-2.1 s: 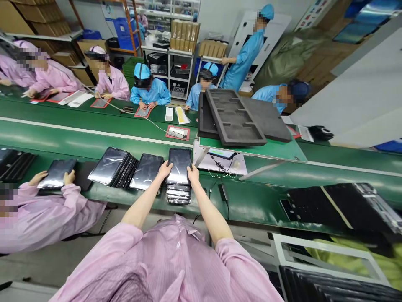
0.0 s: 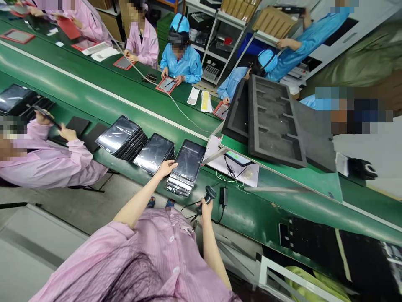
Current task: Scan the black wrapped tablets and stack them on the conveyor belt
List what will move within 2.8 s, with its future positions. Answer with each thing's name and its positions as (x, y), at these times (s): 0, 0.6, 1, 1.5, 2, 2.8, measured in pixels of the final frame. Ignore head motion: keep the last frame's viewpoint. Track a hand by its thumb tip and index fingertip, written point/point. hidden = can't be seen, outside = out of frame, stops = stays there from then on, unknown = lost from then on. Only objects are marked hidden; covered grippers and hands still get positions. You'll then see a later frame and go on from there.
black handheld barcode scanner: hidden (176, 189) (176, 189) (198, 185) stops
left hand: (178, 164)/(176, 161) (179, 162)/(178, 161) (179, 162)/(178, 160) (178, 162)/(177, 158) (177, 166)/(175, 162) (173, 178)/(174, 167)

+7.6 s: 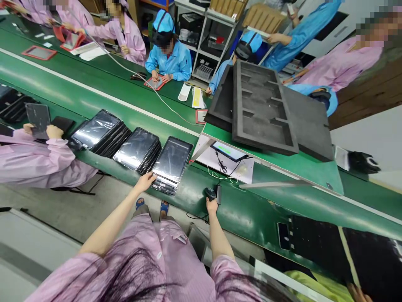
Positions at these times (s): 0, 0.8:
black handheld barcode scanner: (210, 195) (207, 203)
left hand: (156, 176)/(153, 179) (158, 181)/(160, 166)
right hand: (206, 195)/(210, 195) (169, 183)/(181, 170)

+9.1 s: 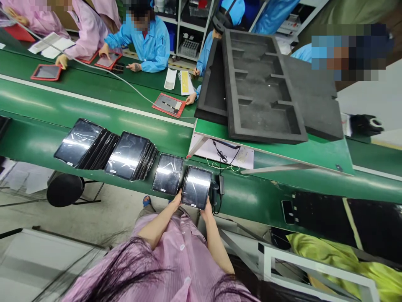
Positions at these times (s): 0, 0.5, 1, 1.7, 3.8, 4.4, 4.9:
stack of black wrapped tablets: (168, 174) (168, 174) (169, 172) (171, 169) (170, 167) stops
left hand: (181, 189)/(185, 193) (177, 198)/(177, 202) (158, 191)/(156, 182) (159, 186)/(157, 181) unknown
right hand: (206, 194)/(200, 195) (209, 199)/(208, 199) (171, 194)/(177, 183) (172, 189)/(179, 179) (171, 191)/(178, 179) (174, 189)/(178, 184) (172, 191)/(178, 181)

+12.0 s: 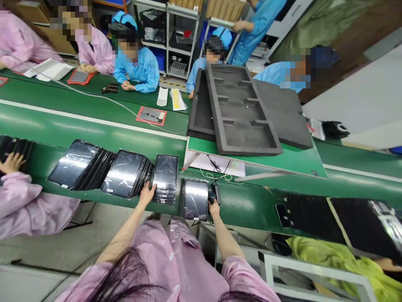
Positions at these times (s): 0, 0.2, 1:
left hand: (155, 184)/(149, 182) (159, 179)/(153, 175) (158, 193)/(158, 183)

